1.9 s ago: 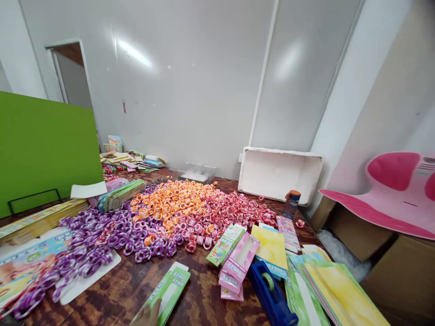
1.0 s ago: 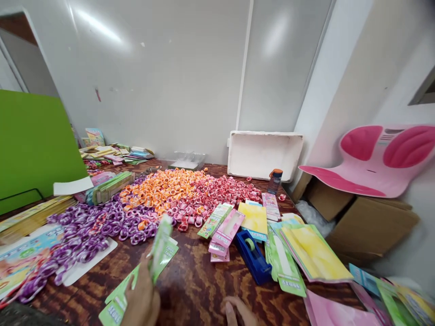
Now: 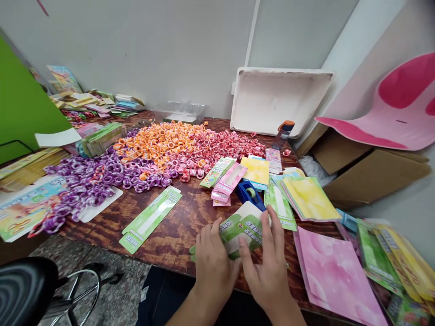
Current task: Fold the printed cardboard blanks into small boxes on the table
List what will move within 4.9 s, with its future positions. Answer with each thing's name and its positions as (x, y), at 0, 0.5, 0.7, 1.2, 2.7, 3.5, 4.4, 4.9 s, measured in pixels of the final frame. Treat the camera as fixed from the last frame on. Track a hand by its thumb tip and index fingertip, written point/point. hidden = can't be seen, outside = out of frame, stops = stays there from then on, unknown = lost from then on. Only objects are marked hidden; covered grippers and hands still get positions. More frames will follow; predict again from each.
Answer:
green printed cardboard box blank: (235, 235) (223, 242) (229, 254) (235, 249) (249, 252) (234, 267) outside outside
left hand: (238, 240)/(220, 222) (236, 242)/(223, 227) (231, 243)/(227, 237) (222, 242)/(231, 243) (234, 260)/(230, 236) (221, 262)/(230, 267) (221, 294)/(230, 296) unknown
right hand: (245, 239)/(263, 212) (239, 250)/(236, 245) (243, 259)/(243, 246) (239, 257)/(234, 242) (267, 251)/(245, 245) (244, 250)/(241, 265) (220, 307)/(215, 297) (217, 311)/(212, 306)

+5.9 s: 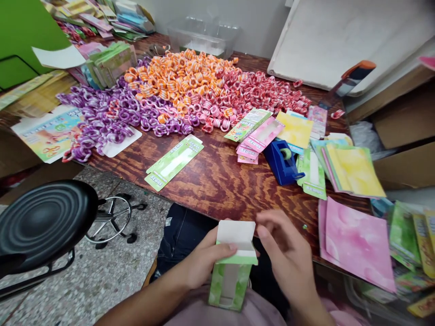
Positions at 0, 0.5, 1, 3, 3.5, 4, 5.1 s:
green printed cardboard box blank: (232, 270) (231, 273) (246, 282) (236, 271) (230, 243) hidden (232, 124)
green printed cardboard box blank: (175, 161) (175, 161) (175, 161) (175, 161) (175, 161) (175, 161) (241, 209)
left hand: (241, 247)/(246, 233) (251, 251)/(241, 243) (260, 259)/(251, 274) (236, 240)/(247, 255) (226, 235)/(229, 218) (160, 155)/(175, 157) unknown
right hand: (256, 233)/(247, 229) (241, 240)/(233, 246) (245, 254)/(259, 272) (251, 254)/(245, 254) unknown

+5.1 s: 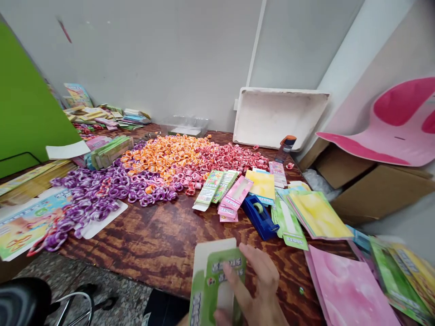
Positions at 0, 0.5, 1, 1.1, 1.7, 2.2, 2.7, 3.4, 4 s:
green printed cardboard box blank: (217, 285) (222, 310) outside (212, 318) (226, 303) (224, 296) (213, 280) (227, 323) outside

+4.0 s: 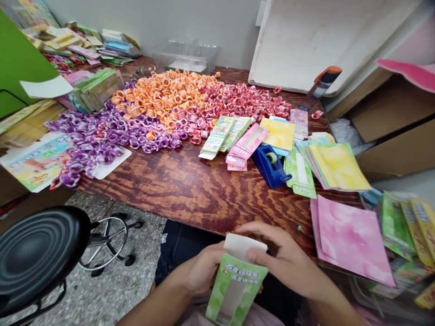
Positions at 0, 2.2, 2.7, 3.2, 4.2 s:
green printed cardboard box blank: (236, 285) hidden hidden (227, 263) (232, 260)

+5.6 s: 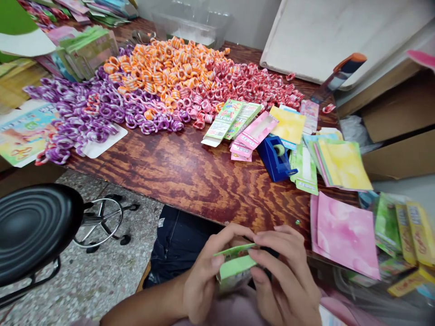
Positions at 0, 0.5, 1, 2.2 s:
green printed cardboard box blank: (237, 266) (235, 260) (230, 265) (247, 221)
left hand: (233, 254)/(260, 247) (223, 263)/(252, 235) (220, 271)/(241, 242) (247, 223)/(274, 208)
right hand: (257, 265)/(247, 257) (252, 255)/(244, 252) (246, 255)/(237, 251) (274, 202)/(262, 194)

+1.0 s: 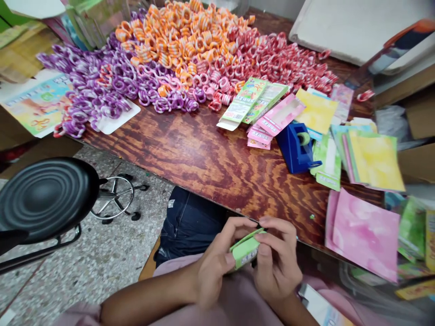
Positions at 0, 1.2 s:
green printed cardboard box blank: (246, 250) (277, 207)
left hand: (238, 254)/(258, 228) (281, 209)/(312, 195)
right hand: (263, 242)/(254, 237) (310, 189)/(296, 180)

